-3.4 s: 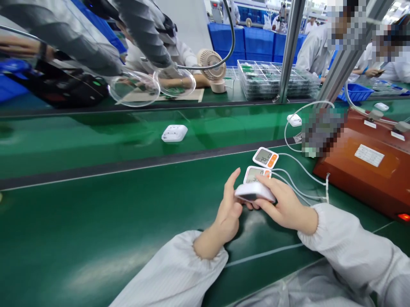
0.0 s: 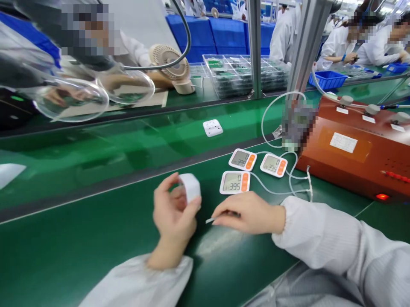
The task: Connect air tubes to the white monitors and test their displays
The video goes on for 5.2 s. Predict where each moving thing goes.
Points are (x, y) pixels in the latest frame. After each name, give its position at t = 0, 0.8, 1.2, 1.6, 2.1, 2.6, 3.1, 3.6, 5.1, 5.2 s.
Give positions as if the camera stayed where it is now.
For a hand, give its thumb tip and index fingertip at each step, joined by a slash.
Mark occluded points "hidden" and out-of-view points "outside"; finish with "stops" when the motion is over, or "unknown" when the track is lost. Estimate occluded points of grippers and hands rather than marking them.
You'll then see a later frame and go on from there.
white monitor with orange buttons: (190, 189) (215, 207) (216, 208) (217, 209) (218, 208) (217, 207) (210, 198) (218, 199) (224, 190) (224, 190)
translucent air tube: (221, 218) (237, 199) (238, 201) (237, 202) (239, 205) (243, 207) (241, 209) hidden hidden hidden
left hand: (200, 195)/(176, 178) (207, 207)/(214, 184) (208, 209)/(214, 185) (210, 209)/(219, 186) (214, 208)/(221, 187) (216, 217)/(216, 189) (217, 200)/(198, 178) (209, 190)/(210, 182) (230, 199)/(221, 177) (230, 199)/(221, 177)
right hand: (208, 228)/(211, 222) (226, 205)/(228, 207) (226, 206)/(228, 209) (226, 208)/(229, 210) (226, 208)/(229, 211) (225, 214)/(229, 214) (223, 216)/(220, 200) (227, 208)/(224, 178) (233, 193)/(229, 174) (233, 193)/(229, 174)

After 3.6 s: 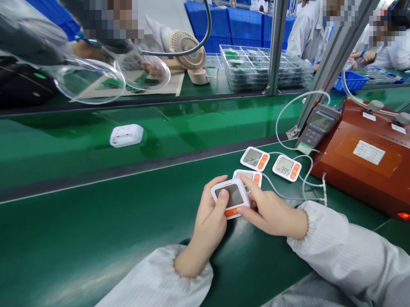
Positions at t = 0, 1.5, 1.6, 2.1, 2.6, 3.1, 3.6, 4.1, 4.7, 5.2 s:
white monitor with orange buttons: (249, 177) (249, 177) (249, 177) (249, 177) (249, 177) (249, 177) (249, 177) (247, 182) (234, 177) (234, 177)
white monitor with orange buttons: (231, 198) (237, 190) (238, 190) (237, 190) (238, 190) (237, 190) (236, 195) (228, 204) (242, 199) (247, 207)
left hand: (222, 188)/(222, 178) (244, 200)/(234, 174) (244, 200)/(234, 175) (245, 200)/(235, 175) (244, 200)/(234, 175) (244, 201)/(235, 175) (233, 194)/(233, 177) (224, 187)/(229, 185) (234, 193)/(237, 180) (219, 186)/(225, 188)
right hand: (239, 209)/(237, 176) (247, 193)/(243, 172) (247, 194)/(243, 172) (246, 194)/(242, 172) (247, 194)/(242, 173) (246, 194)/(243, 173) (244, 199)/(240, 175) (254, 184)/(261, 183) (243, 196)/(242, 189) (247, 206)/(251, 198)

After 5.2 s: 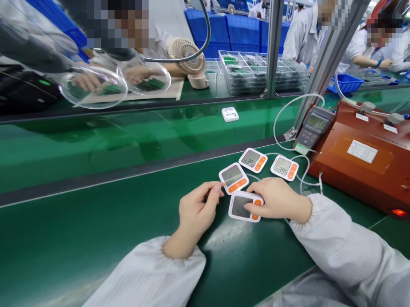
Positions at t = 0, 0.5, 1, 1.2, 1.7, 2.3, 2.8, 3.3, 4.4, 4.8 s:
left hand: (218, 186)/(224, 188) (192, 172)/(198, 173) (204, 168)/(208, 169) (207, 169)/(210, 170) (207, 168)/(209, 169) (208, 169)/(210, 170) (208, 170)/(210, 171) (209, 170)/(210, 170) (218, 175)/(220, 182) (230, 181)/(225, 190)
right hand: (246, 206)/(249, 198) (272, 181)/(270, 173) (406, 177)/outside outside (405, 178)/outside outside outside outside (376, 187)/(381, 173) (240, 185)/(240, 171)

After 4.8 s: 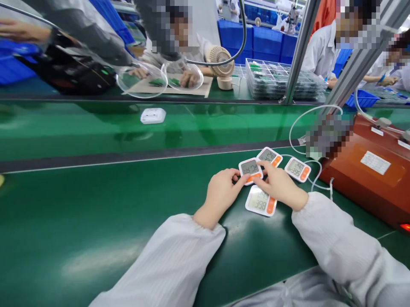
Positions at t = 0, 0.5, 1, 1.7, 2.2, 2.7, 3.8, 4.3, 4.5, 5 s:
white monitor with orange buttons: (297, 170) (297, 170) (297, 170) (297, 170) (297, 170) (297, 170) (291, 165) (266, 184) (259, 179) (253, 175)
white monitor with orange buttons: (250, 171) (249, 170) (254, 175) (236, 159) (240, 159) stops
white monitor with orange buttons: (261, 201) (261, 201) (261, 201) (261, 210) (265, 180) (257, 178) (223, 160) (234, 157) stops
translucent air tube: (300, 222) (300, 222) (300, 222) (300, 222) (300, 222) (291, 207) (291, 220) stops
translucent air tube: (286, 190) (279, 183) (269, 175) (324, 178) stops
translucent air tube: (319, 169) (319, 169) (319, 169) (319, 169) (319, 169) (319, 169) (319, 166) (297, 170) (284, 173) (272, 176)
left hand: (249, 174)/(242, 182) (255, 176)/(251, 169) (259, 183)/(257, 172) (242, 165)/(234, 157) (262, 185)/(259, 171) (262, 186)/(255, 177) (223, 161)/(213, 160) (272, 194)/(266, 184) (263, 180)/(258, 183) (257, 176)/(254, 180)
right hand: (257, 178)/(258, 166) (261, 175)/(250, 168) (265, 175)/(265, 180) (253, 217)/(259, 201) (263, 169)/(269, 178) (261, 176)/(260, 178) (281, 171)/(285, 156) (262, 174)/(262, 168) (271, 167)/(259, 163) (262, 178)/(261, 185)

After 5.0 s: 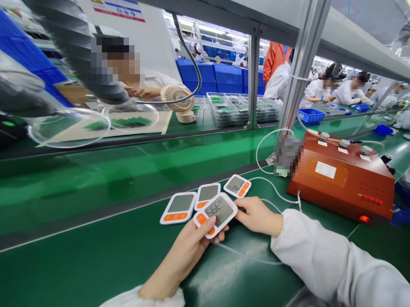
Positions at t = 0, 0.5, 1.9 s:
white monitor with orange buttons: (215, 215) (165, 199) (152, 210)
translucent air tube: (241, 207) (218, 229) (236, 208)
left hand: (220, 215)/(222, 217) (178, 206)/(172, 196) (222, 213)/(222, 207)
right hand: (232, 212)/(232, 220) (222, 236)/(222, 233) (241, 194)/(241, 185)

